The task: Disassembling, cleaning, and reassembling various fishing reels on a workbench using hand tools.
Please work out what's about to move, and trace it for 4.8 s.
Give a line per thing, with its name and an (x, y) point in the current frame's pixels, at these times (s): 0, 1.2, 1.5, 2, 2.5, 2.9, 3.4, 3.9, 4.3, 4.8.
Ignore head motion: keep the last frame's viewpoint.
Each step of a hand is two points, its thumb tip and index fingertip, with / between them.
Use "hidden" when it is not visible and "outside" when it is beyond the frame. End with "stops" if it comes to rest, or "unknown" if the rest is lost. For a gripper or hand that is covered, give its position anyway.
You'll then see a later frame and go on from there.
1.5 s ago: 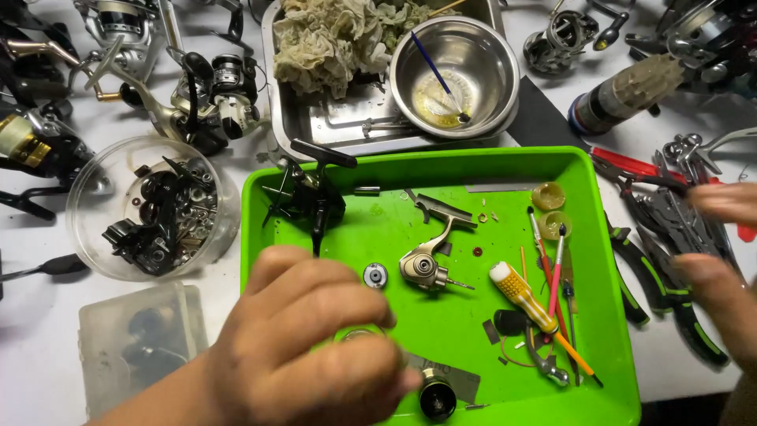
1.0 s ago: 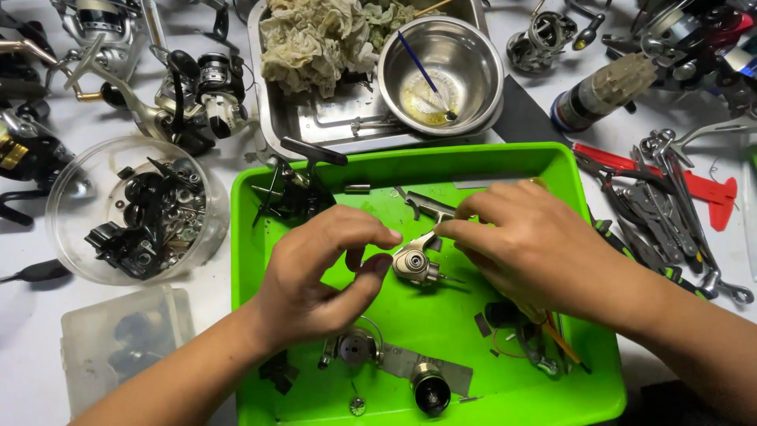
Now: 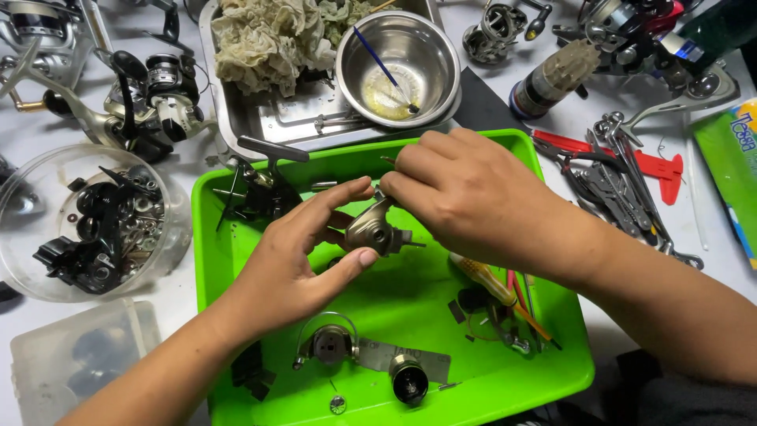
silver reel body: (371, 231) (365, 227) (362, 231) (366, 227) (376, 229) (379, 230) (381, 230) (379, 235) (356, 229) (266, 177)
yellow and white screwdriver handle: (483, 276) (483, 276) (483, 276) (483, 276) (483, 276) (501, 243) (496, 240) (483, 249) (467, 246) (443, 268)
orange screwdriver shaft: (536, 325) (536, 325) (536, 325) (536, 325) (536, 325) (543, 286) (532, 286) hidden hidden hidden
left hand: (370, 253)/(368, 185) (362, 267)/(364, 218) (356, 273)/(356, 221) (356, 271)/(360, 218) (363, 270)/(371, 215) (365, 268)/(371, 214) (369, 264)/(374, 215) (376, 263)/(380, 216) (372, 254)/(378, 201) (296, 194)/(282, 128)
right hand: (407, 184)/(398, 183) (539, 276)/(554, 265) (532, 300)/(533, 287) (553, 299)/(549, 286) (533, 323)/(553, 318) (552, 295)/(560, 299) (535, 297)/(547, 299) (501, 305)/(505, 282) (482, 311)/(486, 283) (454, 273)/(456, 251)

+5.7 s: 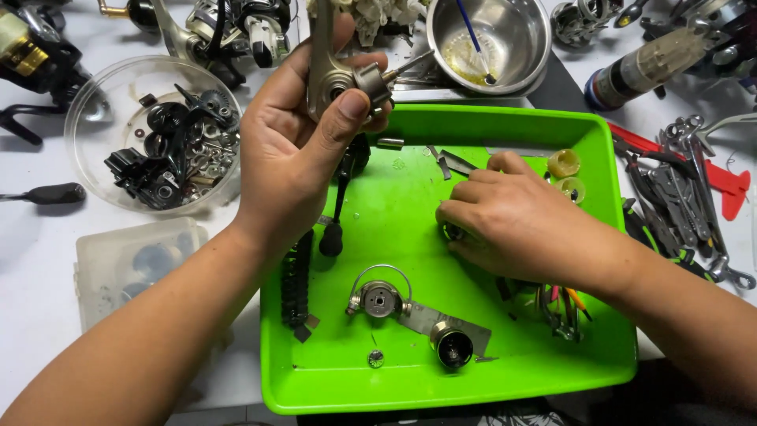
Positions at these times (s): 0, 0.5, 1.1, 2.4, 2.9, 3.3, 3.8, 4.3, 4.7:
silver reel body: (335, 83) (314, 75) (265, 47) (369, 115) (404, 166) (404, 158) (401, 159) (400, 143) (379, 121)
left hand: (358, 100)/(346, 26) (338, 92)/(322, 11) (284, 55)/outside (389, 139)/(389, 67) (418, 196)/(422, 141) (419, 189)/(429, 135) (411, 191)/(424, 138) (409, 173)/(412, 124) (399, 152)/(396, 98)
right hand: (455, 247)/(461, 226) (467, 197)/(466, 177) (356, 136)/(346, 51) (493, 226)/(482, 200) (728, 222)/(630, 235) (689, 196)/(660, 156) (569, 206)/(543, 176) (485, 305)/(463, 282) (395, 338)/(380, 281)

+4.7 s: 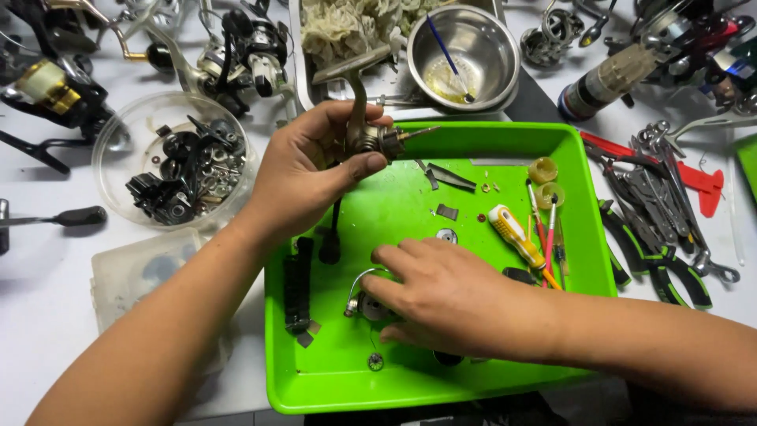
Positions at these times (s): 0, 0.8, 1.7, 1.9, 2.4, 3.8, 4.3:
silver reel body: (364, 136) (383, 139) (392, 156) (396, 161) (394, 161) (400, 161) (406, 173)
reel rotor with bail wire: (371, 304) (491, 113) (449, 138) (438, 154) (434, 157) (442, 165) (444, 158)
left hand: (383, 161)/(378, 115) (384, 157)/(392, 114) (408, 179)/(401, 138) (411, 185)/(406, 146) (410, 190)/(405, 138) (404, 190)/(406, 147) (403, 186)/(418, 157)
right hand: (392, 339)/(375, 283) (504, 144)/(483, 102) (463, 160)/(439, 126) (440, 178)/(425, 139) (442, 185)/(433, 146) (438, 189)/(437, 145) (431, 186)/(439, 164)

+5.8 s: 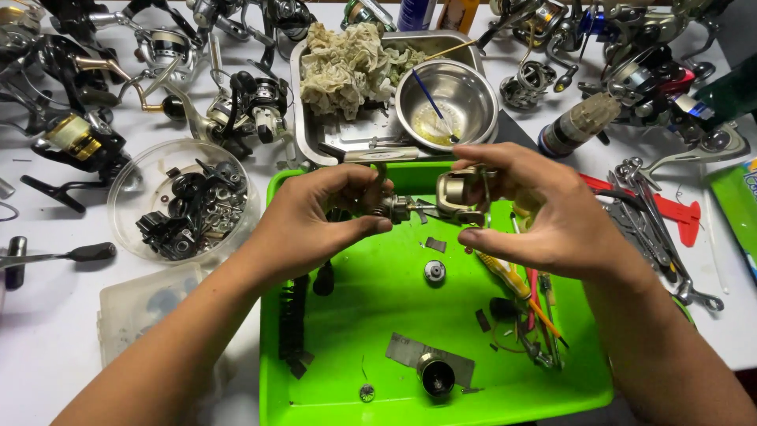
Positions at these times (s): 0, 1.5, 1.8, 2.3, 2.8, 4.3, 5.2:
silver reel body: (383, 201) (366, 307) stops
reel rotor with bail wire: (460, 193) (459, 244) (437, 230) (412, 225) stops
yellow and white screwdriver handle: (509, 276) (509, 276) (509, 276) (509, 276) (509, 276) (509, 276) (513, 241)
left hand: (388, 227)/(381, 197) (462, 240)/(479, 189) (473, 254)/(481, 211) (442, 228)/(445, 217) (442, 229)/(439, 219) stops
right hand: (464, 244)/(455, 154) (474, 279)/(478, 179) (472, 291)/(478, 181) (477, 258)/(473, 199) (476, 247)/(469, 206) (612, 281)/(614, 259) (534, 275)/(532, 249)

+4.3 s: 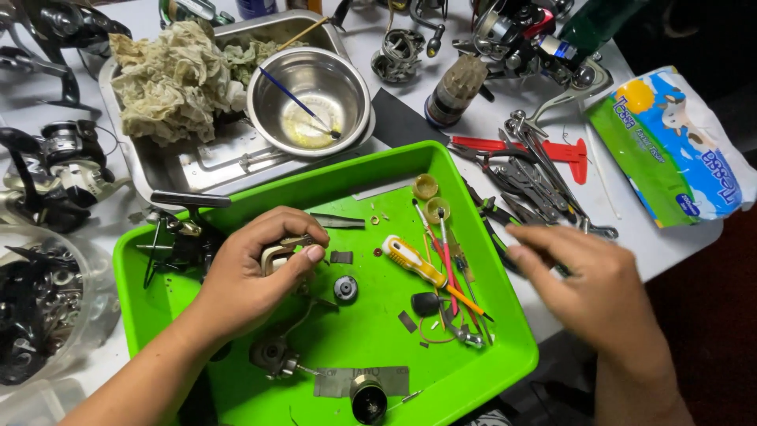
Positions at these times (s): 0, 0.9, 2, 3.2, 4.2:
reel rotor with bail wire: (284, 256) (290, 256) (299, 332) (340, 346) (334, 329)
yellow and white screwdriver handle: (413, 262) (415, 236) (380, 269) (353, 281) (343, 272)
orange screwdriver shaft: (467, 303) hidden hidden (487, 232) (413, 230)
left hand: (320, 249)/(322, 248) (321, 252)/(327, 243) (327, 333)/(339, 327) (364, 340)/(371, 337) (359, 329)/(369, 322)
right hand: (510, 255)/(508, 231) (442, 264)/(437, 235) (451, 277)/(409, 248) (488, 251)/(475, 230) (395, 254)/(380, 243)

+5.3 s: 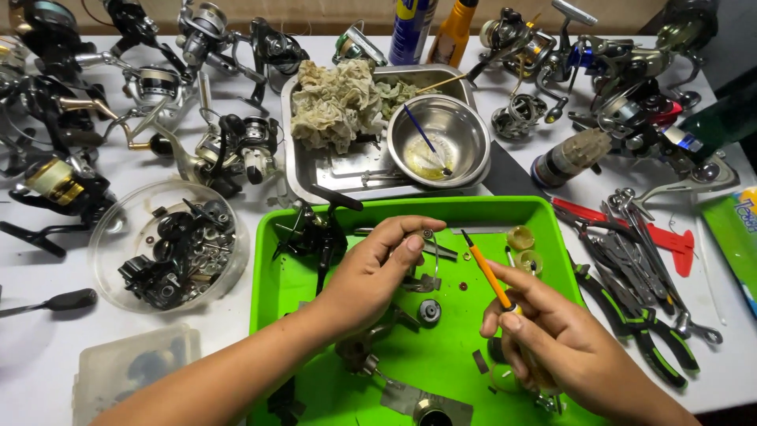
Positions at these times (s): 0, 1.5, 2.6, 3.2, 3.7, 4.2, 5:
reel rotor with bail wire: (414, 260) (430, 285) hidden hidden hidden hidden hidden
yellow and white screwdriver handle: (535, 361) (555, 413) (544, 419) (550, 414) (554, 410) hidden hidden
orange screwdriver shaft: (487, 271) (474, 327) (468, 331) (469, 328) (471, 327) (470, 324) (467, 319)
left hand: (419, 240)/(441, 227) (430, 299)/(442, 278) (427, 304)/(444, 290) (430, 303)/(443, 294) (428, 300)/(440, 293) (433, 298)/(442, 293) (433, 293)/(436, 293)
right hand: (506, 320)/(483, 261) (502, 357)/(470, 319) (491, 358)/(464, 321) (490, 356)/(464, 319) (494, 353)/(465, 318) (488, 349)/(459, 312) (482, 349)/(457, 306)

